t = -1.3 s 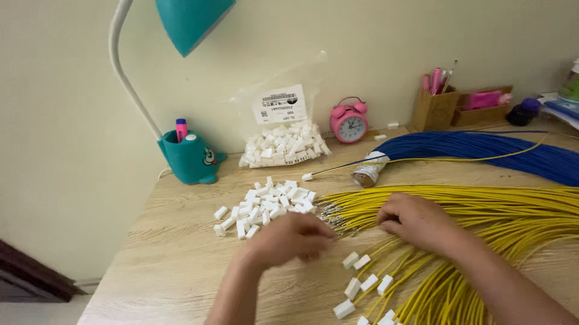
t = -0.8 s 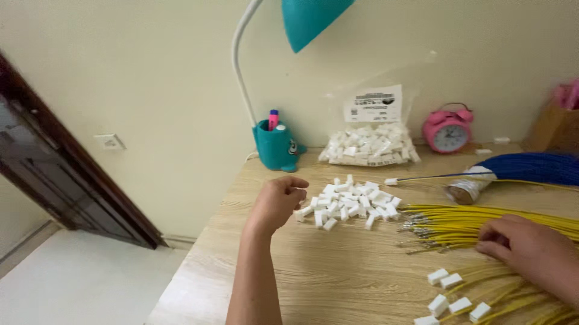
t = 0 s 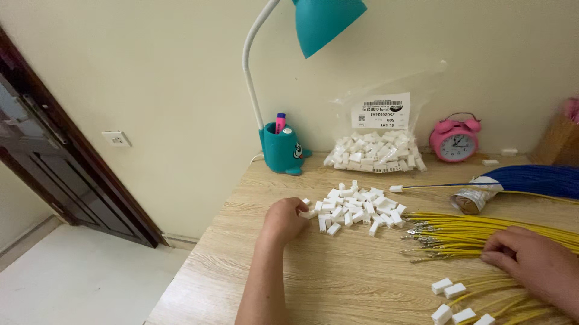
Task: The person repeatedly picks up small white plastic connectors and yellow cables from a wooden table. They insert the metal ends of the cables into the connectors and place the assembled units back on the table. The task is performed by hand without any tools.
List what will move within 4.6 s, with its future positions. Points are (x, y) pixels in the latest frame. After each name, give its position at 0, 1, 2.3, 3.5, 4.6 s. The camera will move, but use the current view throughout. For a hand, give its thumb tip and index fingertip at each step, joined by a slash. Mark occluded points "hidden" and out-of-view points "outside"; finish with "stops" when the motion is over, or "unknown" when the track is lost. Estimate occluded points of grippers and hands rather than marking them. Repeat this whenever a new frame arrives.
small white plastic connector: (302, 215) (433, 217) (445, 232) (455, 233) (456, 233)
yellow cable with metal tip: hidden (482, 241) (492, 236) (476, 236) (467, 237)
left hand: (305, 223)/(305, 212) (424, 215)/(427, 212) (438, 225)/(447, 224) (447, 226)/(443, 230) (451, 230)/(444, 231)
right hand: (482, 257)/(489, 259) (490, 240)/(491, 244) (501, 238)/(503, 242) (483, 238)/(483, 237) (468, 238)/(466, 237)

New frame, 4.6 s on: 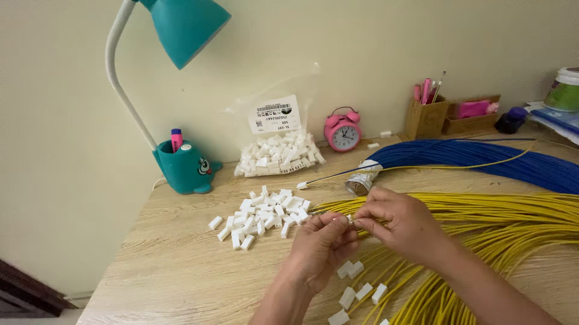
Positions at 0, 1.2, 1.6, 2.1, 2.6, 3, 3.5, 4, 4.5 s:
small white plastic connector: (215, 222) (215, 222) (208, 222) (233, 185) (256, 186) (297, 198) stops
left hand: (345, 218)/(340, 220) (217, 222)/(207, 211) (208, 228)/(217, 212) (232, 181)/(236, 175) (254, 184)/(256, 175) (297, 195)/(297, 190) stops
right hand: (357, 222)/(356, 221) (375, 230)/(372, 234) (376, 230)/(373, 232) (372, 219)/(378, 239) (394, 198)/(388, 225) (387, 213)/(364, 197) (372, 213)/(345, 201) (371, 207)/(362, 187) (392, 206)/(367, 185)

